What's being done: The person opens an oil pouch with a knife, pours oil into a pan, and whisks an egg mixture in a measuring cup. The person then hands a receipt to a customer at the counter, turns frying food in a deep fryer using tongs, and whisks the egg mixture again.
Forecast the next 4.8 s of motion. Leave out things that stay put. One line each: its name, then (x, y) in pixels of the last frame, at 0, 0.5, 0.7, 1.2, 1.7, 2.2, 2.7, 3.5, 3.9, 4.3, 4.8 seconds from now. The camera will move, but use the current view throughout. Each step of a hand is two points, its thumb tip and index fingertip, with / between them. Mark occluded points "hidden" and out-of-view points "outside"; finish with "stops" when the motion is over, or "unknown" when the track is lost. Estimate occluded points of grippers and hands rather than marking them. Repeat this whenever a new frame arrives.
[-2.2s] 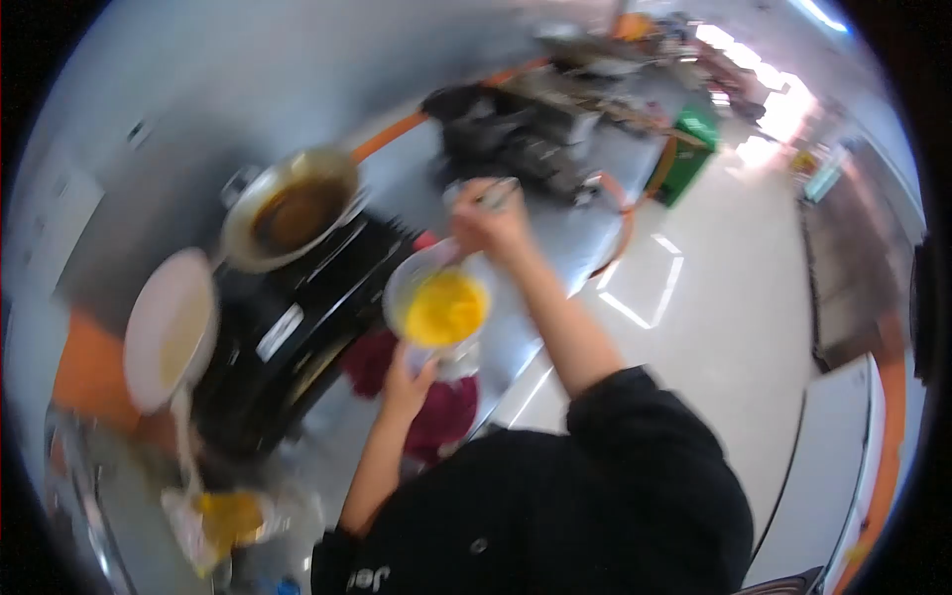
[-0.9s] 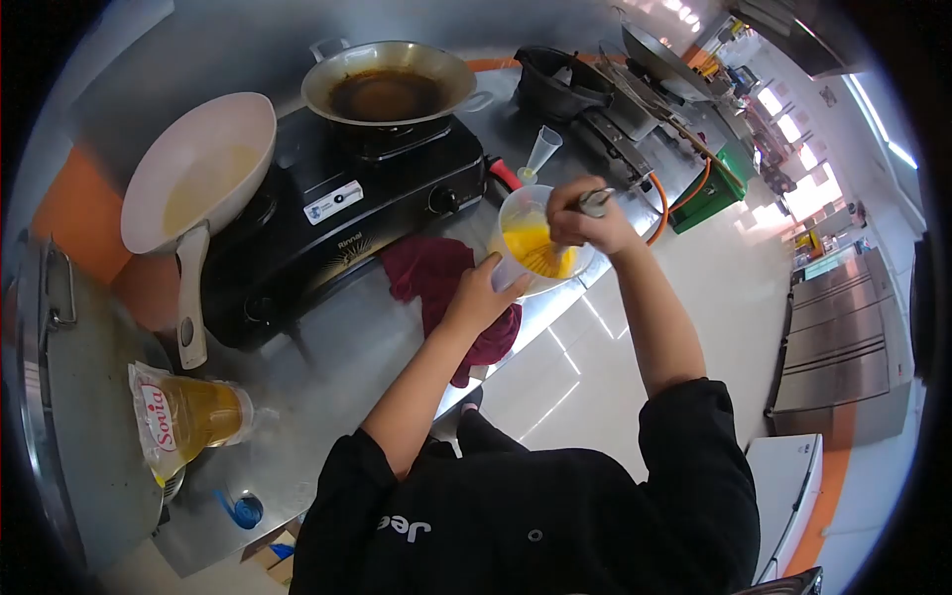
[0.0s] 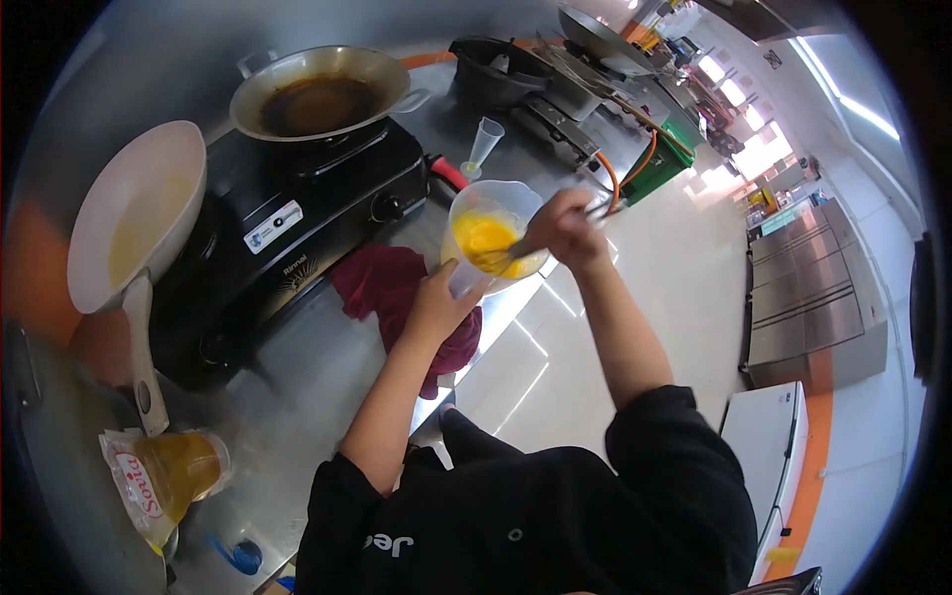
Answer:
clear plastic measuring jug: (494, 235) (506, 241) (506, 245) (501, 245) (500, 251) (509, 261) (489, 253) (470, 254) (470, 254) hidden hidden
metal whisk: (531, 242) (551, 215) (565, 240) (549, 257) (557, 231) (568, 226) (561, 271) (574, 229) hidden hidden hidden
left hand: (487, 281)/(457, 261) (491, 285)/(466, 271) (491, 286)/(466, 272) (498, 291)/(473, 277) (491, 293)/(481, 279) (496, 302)/(480, 286) (473, 289)/(452, 271) (601, 318)/(592, 316) (682, 267)/(690, 264) (702, 241)/(702, 238) (650, 224)/(645, 226)
right hand: (577, 205)/(571, 210) (609, 184)/(600, 201) (601, 224)/(597, 224) (561, 240)/(559, 240) (596, 194)/(591, 200) (607, 181)/(602, 190) (593, 297)/(618, 244) (686, 332)/(675, 327) (676, 307)/(665, 304) (676, 339)/(669, 344) (709, 281)/(704, 281)

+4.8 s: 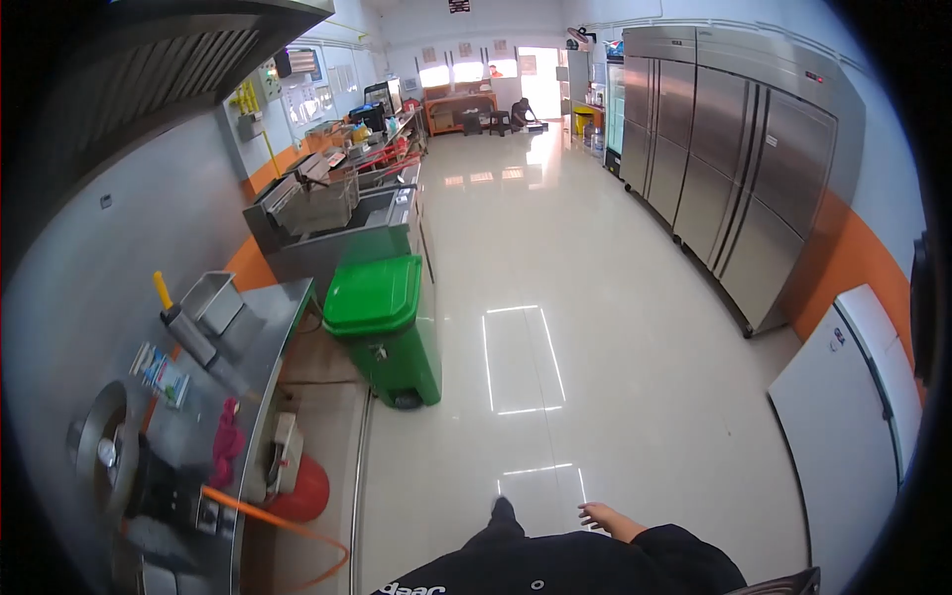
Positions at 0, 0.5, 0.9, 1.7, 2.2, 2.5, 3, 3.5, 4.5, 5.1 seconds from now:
left hand: (386, 581)/(384, 586) (470, 300)/(470, 303) (448, 309)/(446, 314) (467, 172)/(467, 175) (448, 216)/(448, 221) (442, 179)/(442, 183) (440, 157)/(439, 160) (437, 149)/(436, 152) (437, 134)/(437, 137) (437, 113)/(437, 114)
right hand: (584, 506)/(579, 505) (611, 389)/(607, 393) (591, 294)/(589, 297) (543, 203)/(541, 210) (509, 153)/(508, 159) (490, 155)/(491, 160) (502, 144)/(501, 149) (484, 134)/(483, 136) (478, 121)/(478, 123) (474, 122)/(475, 124)

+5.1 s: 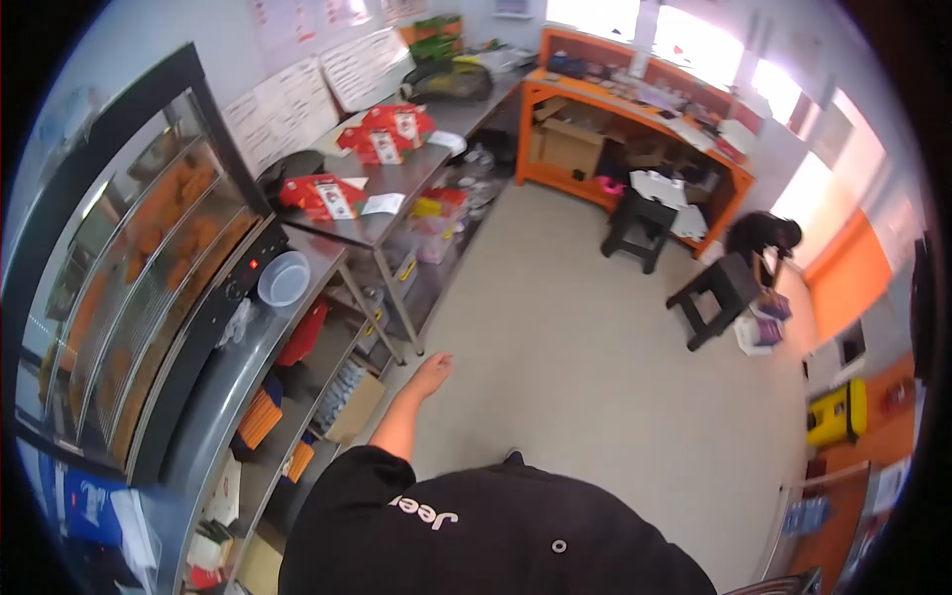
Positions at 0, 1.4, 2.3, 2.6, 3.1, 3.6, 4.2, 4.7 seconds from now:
white paper receipt: (382, 204) hidden (599, 70) (626, 69) (646, 50) (659, 61) (666, 88) (661, 91)

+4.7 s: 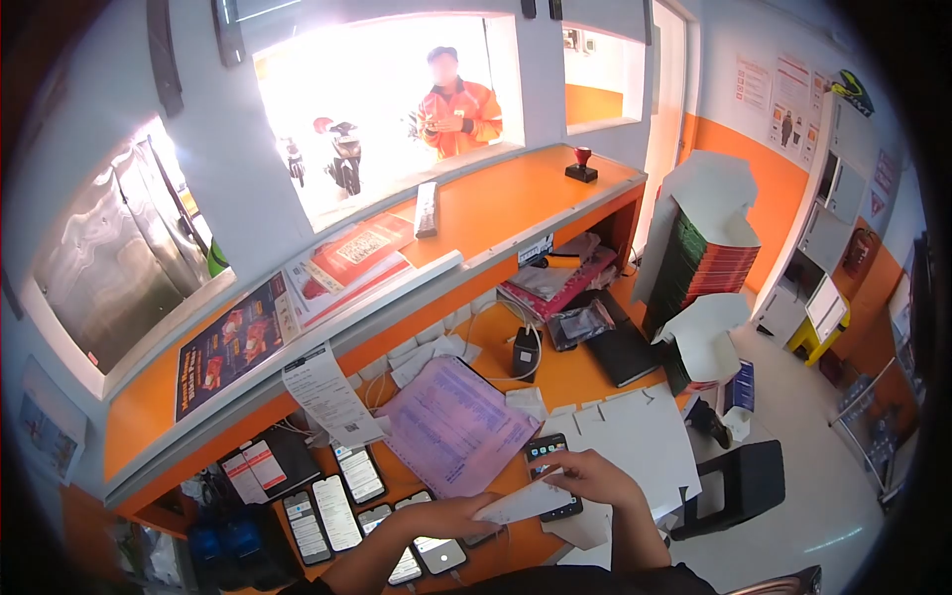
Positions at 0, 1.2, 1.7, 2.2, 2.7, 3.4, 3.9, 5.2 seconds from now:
white paper receipt: (525, 500) (471, 184) (464, 195) (465, 195) (469, 193) (458, 210) (458, 210) hidden
left hand: (496, 526)/(502, 503) (201, 374)/(195, 360) (201, 375)/(199, 368) (198, 373)/(200, 370) (189, 396)/(186, 389) (280, 571)/(281, 570) outside outside
right hand: (550, 481)/(539, 464) (493, 200)/(500, 193) (478, 208)/(483, 191) (476, 205)/(483, 192) (479, 202)/(483, 196) (758, 450)/(770, 432) unknown

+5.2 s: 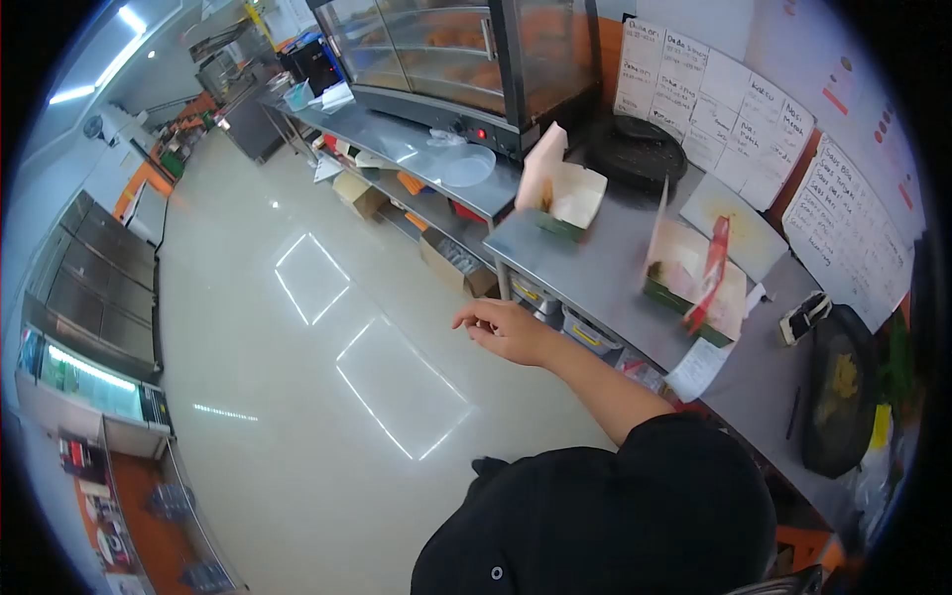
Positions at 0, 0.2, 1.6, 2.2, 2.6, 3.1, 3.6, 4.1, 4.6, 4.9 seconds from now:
long black tongs: hidden hidden (286, 95) (286, 95) (283, 96) (298, 106) (245, 104) (239, 86) (228, 87) (228, 90)
left hand: (416, 575)/(417, 575) (350, 466)/(346, 461) (243, 225)/(246, 226) (243, 253)/(248, 256) (220, 216)/(223, 219) (208, 204)/(211, 206) (206, 181)/(208, 183) (200, 147)/(202, 147) (189, 187)/(190, 190) (195, 162)/(196, 163)
right hand: (474, 329)/(461, 320) (435, 261)/(425, 254) (329, 111)/(333, 109) (253, 133)/(252, 138) (271, 106)/(273, 98) (278, 111)/(291, 104) (233, 103)/(239, 96) (224, 102)/(229, 97) (217, 96)/(218, 90) (218, 94)/(219, 89)

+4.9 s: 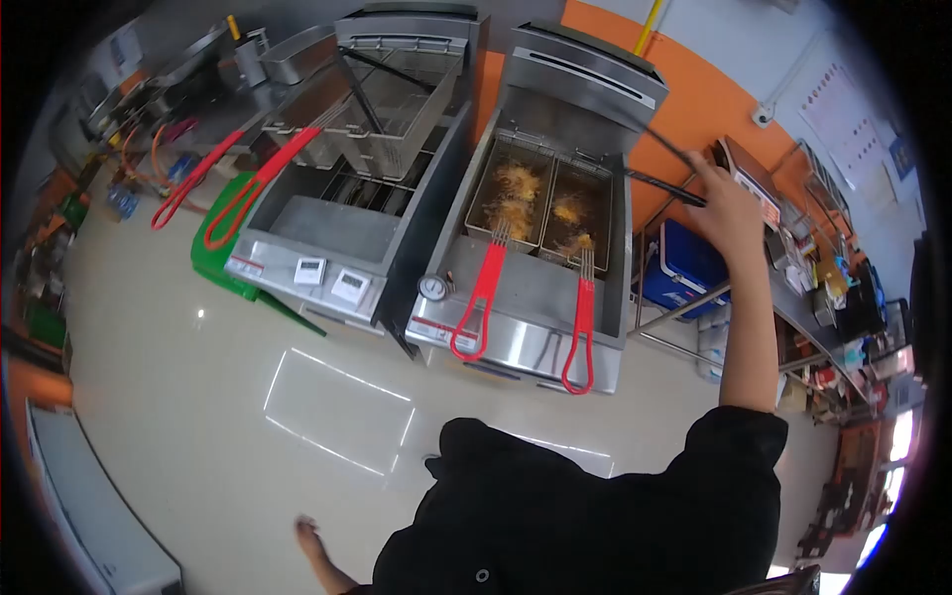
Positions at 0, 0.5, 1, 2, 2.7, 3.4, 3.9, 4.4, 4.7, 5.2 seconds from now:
long black tongs: (654, 161) (545, 175) (532, 180) (528, 179) (524, 175) (540, 187) (532, 193) (537, 181) (553, 167) (547, 172)
left hand: (308, 522)/(305, 516) (313, 473)/(319, 471) (274, 453)/(277, 452) (285, 445)/(289, 444) (282, 451)/(288, 451) (283, 447)/(289, 448) (285, 453)/(291, 455) (285, 449)/(290, 450) (290, 445)/(294, 448) (289, 442)/(293, 445)
right hand: (696, 200)/(694, 153) (575, 162)/(567, 150) (552, 161)/(554, 162) (547, 178)/(556, 173) (539, 174)/(554, 170) (564, 177)/(567, 169) (558, 186)/(560, 177) (559, 179)/(556, 160) (576, 169)/(574, 153) (565, 168)/(568, 161)

